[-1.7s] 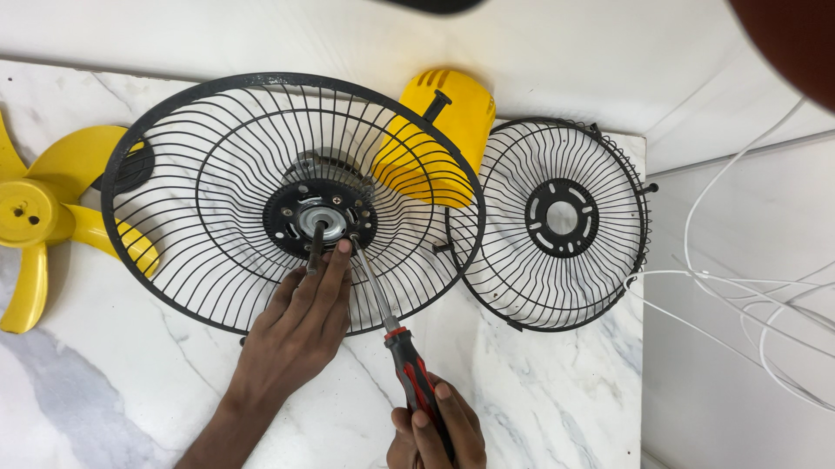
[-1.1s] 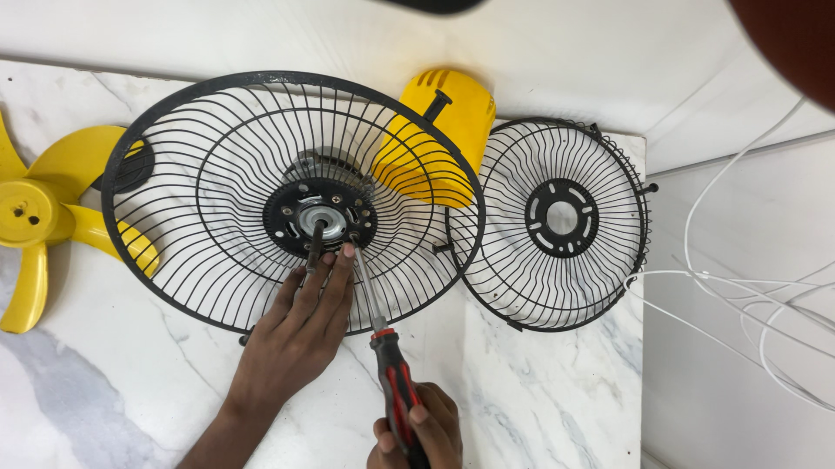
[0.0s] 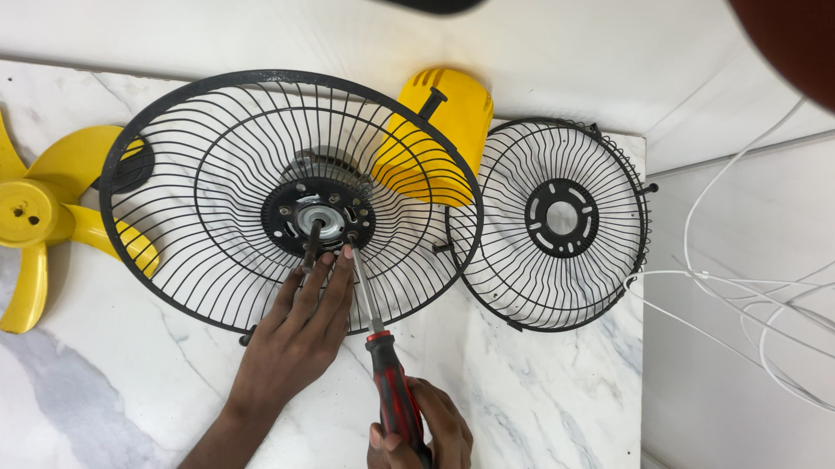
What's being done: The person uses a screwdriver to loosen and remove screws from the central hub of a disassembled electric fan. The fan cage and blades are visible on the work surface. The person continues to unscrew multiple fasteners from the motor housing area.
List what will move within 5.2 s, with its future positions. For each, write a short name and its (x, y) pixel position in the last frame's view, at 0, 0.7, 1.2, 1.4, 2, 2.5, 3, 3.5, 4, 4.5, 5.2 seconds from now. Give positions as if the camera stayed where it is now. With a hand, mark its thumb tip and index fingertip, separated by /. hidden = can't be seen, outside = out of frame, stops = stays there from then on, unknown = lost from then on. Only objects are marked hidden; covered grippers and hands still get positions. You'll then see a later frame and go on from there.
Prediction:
red and black screwdriver: (381, 345) (372, 347) (381, 344) (385, 342) (387, 343) (377, 344) (377, 344) (378, 344) (378, 342) (373, 334) (373, 320)
black wire fan guard with motor: (301, 207) (300, 205) (300, 205) (300, 205) (300, 204) (298, 202) (298, 202) (298, 201) (298, 200) (298, 188) (300, 162)
left hand: (342, 309)/(343, 276) (342, 307)/(343, 273) (342, 306)/(343, 276) (341, 307)/(342, 275) (340, 305)/(342, 271) (342, 303)/(343, 270) (338, 303)/(342, 270) (339, 303)/(342, 269) (336, 302)/(340, 270) (362, 309)/(343, 259) (368, 307)/(350, 252)
right hand: (369, 414)/(376, 408) (359, 442)/(405, 405) (345, 436)/(386, 417) (384, 408)/(383, 424) (384, 411)/(407, 394) (364, 414)/(362, 422) (380, 407)/(385, 413) (365, 416)/(399, 411) (371, 410)/(399, 407) (360, 400)/(375, 401) (367, 384)/(365, 380)

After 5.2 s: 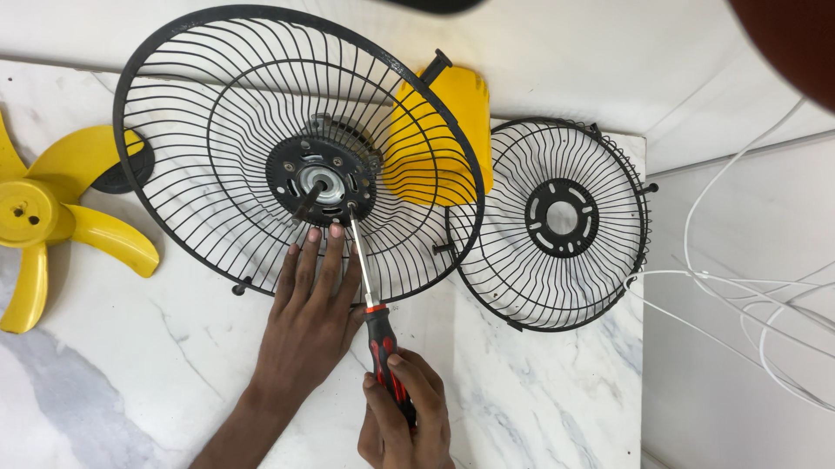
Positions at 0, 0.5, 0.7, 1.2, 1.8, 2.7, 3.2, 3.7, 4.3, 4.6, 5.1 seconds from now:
red and black screwdriver: (377, 319) (445, 311) (449, 287) (437, 303) (415, 317) (413, 307) (410, 299) (442, 316) (398, 327) (395, 329) (386, 350)
black wire fan guard with motor: (307, 165) (308, 175) (303, 167) (302, 162) (302, 161) (302, 161) (302, 161) (302, 161) (300, 162) (303, 178) (314, 207)
small metal screw: (351, 206) (351, 206) (351, 206) hidden hidden hidden (333, 313) (371, 311) (421, 309) stops
left hand: (372, 307)/(355, 253) (399, 305)/(369, 247) (397, 298)/(372, 245) (351, 247)/(358, 218) (342, 227)/(348, 209) (359, 276)/(355, 261) (329, 337)/(333, 324) (393, 355)/(414, 316) (309, 317)/(302, 282) (329, 334)/(353, 291) (315, 352)/(316, 336)
right hand: (371, 382)/(370, 377) (437, 367)/(462, 365) (442, 338)/(468, 334) (427, 361)/(447, 355) (412, 373)/(429, 363) (409, 355)/(430, 329) (399, 340)/(419, 311) (433, 358)/(462, 345) (394, 372)/(414, 352) (395, 376)/(407, 355) (389, 406)/(405, 387)

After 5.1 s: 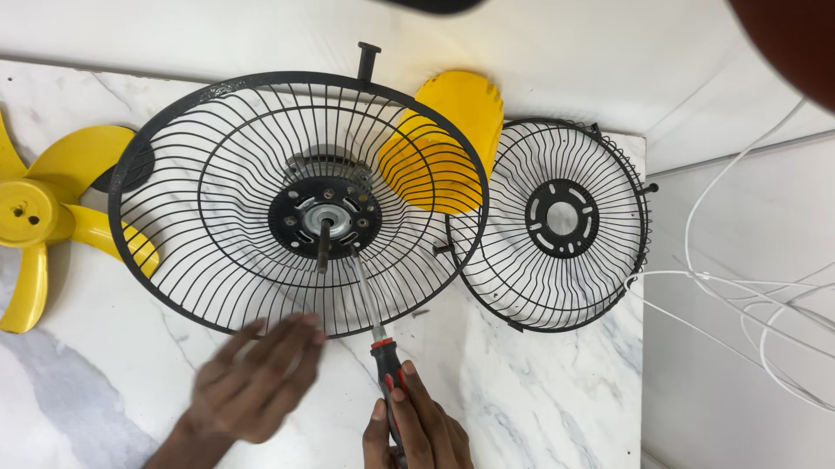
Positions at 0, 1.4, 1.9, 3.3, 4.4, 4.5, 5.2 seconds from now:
red and black screwdriver: (384, 350) (355, 352) (347, 347) (364, 344) (345, 347) stops
black wire fan guard with motor: (308, 208) (289, 205) (288, 202) (281, 199) stops
left hand: (311, 354)/(312, 338) (330, 327)/(318, 272) (345, 344)/(325, 280) (349, 340)/(341, 281) (340, 329)/(346, 276) stops
right hand: (387, 407)/(403, 388) (358, 408)/(374, 383) (333, 431)/(366, 413) (364, 422)/(410, 389) (323, 430)/(363, 403) (330, 420)/(353, 408) (331, 433)/(388, 413)

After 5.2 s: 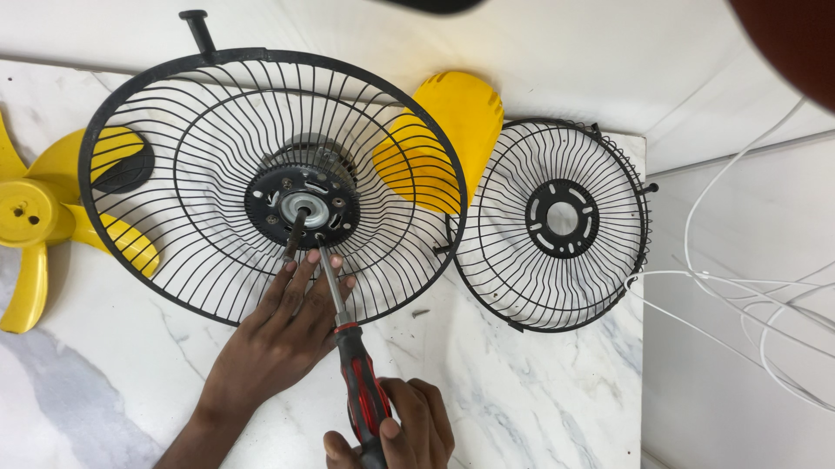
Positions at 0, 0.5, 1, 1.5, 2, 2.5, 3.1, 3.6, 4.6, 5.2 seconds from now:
red and black screwdriver: (350, 343) (343, 344) (342, 346) (347, 337) (351, 332) (358, 323) (344, 331) (362, 329) (351, 316) (370, 305)
black wire fan guard with motor: (283, 194) (282, 194) (280, 194) (275, 188) (270, 183) (277, 173) (283, 188) (285, 188) (281, 170) (273, 160)
left hand: (346, 327)/(348, 273) (339, 329)/(348, 273) (340, 331)/(347, 279) (364, 338)/(371, 288) (299, 303)/(282, 261) (338, 323)/(326, 256) (334, 327)/(335, 295) (331, 328)/(341, 294) (329, 318)/(337, 284) (326, 302)/(337, 269)
right hand: (333, 431)/(391, 411) (336, 423)/(370, 417) (335, 428)/(355, 415) (339, 417)/(366, 398) (343, 412)/(371, 387) (347, 393)/(377, 394) (316, 399)/(321, 398) (347, 403)/(359, 397) (323, 387)/(344, 395) (362, 366)/(411, 365)

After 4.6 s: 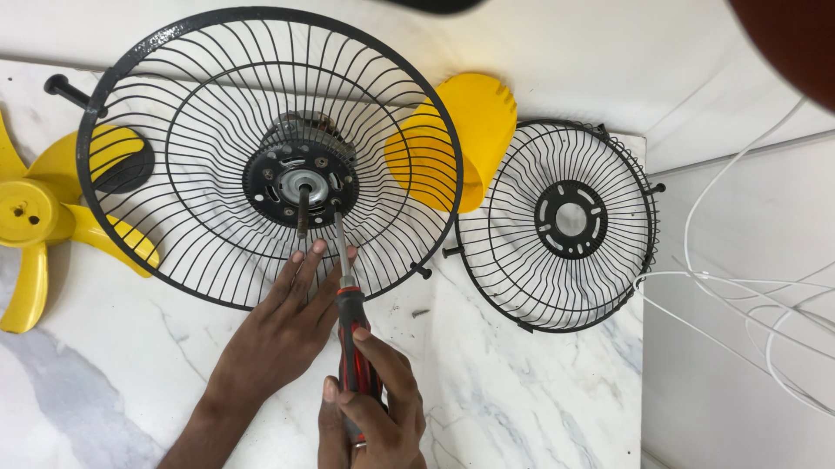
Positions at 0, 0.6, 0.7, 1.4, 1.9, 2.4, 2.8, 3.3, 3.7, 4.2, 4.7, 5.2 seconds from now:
red and black screwdriver: (351, 313) (369, 301) (372, 298) (348, 298) (353, 297) (353, 297) (349, 298) (343, 297) (342, 298) (362, 293) (352, 296) (352, 295)
black wire fan guard with motor: (280, 169) (273, 158) (270, 155) (271, 149) stops
left hand: (328, 316)/(337, 283) (325, 301)/(337, 267) (313, 300)/(342, 267) (318, 300)/(339, 280) (325, 304)/(341, 273) (324, 303)/(339, 274) (318, 303)/(337, 273) (318, 302)/(338, 271) (322, 301)/(344, 261) (316, 302)/(340, 267) (320, 300)/(341, 273) (317, 301)/(336, 279)
right hand: (323, 384)/(344, 391) (362, 362)/(410, 359) (365, 359)/(414, 353) (333, 370)/(344, 362) (329, 367)/(367, 361) (334, 357)/(360, 349) (332, 357)/(357, 353) (322, 360)/(345, 356) (318, 366)/(355, 368) (341, 357)/(362, 348) (351, 367)/(377, 352) (330, 374)/(343, 365)

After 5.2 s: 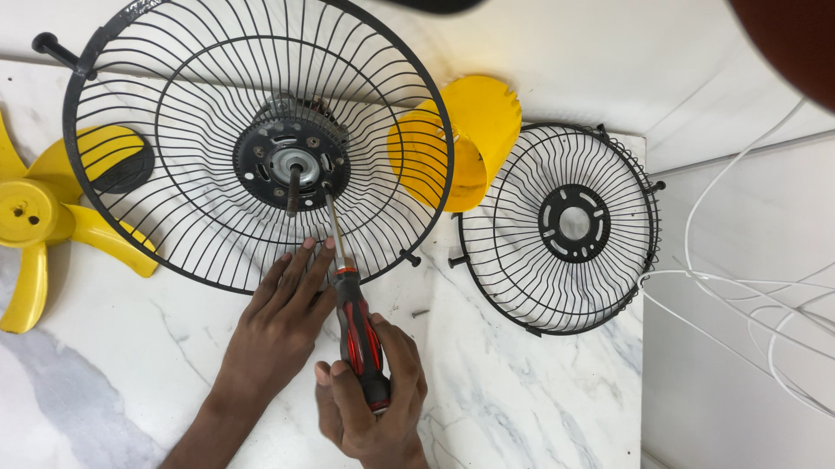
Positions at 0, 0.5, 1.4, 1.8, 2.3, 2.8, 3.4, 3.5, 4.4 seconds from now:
right hand: (329, 373)/(342, 363) (331, 362)/(331, 354) (332, 360)/(340, 354) (318, 362)/(354, 358) (344, 353)/(360, 342) (325, 361)/(352, 335) (343, 365)/(340, 358) (338, 367)/(340, 361) (338, 353)/(357, 346)

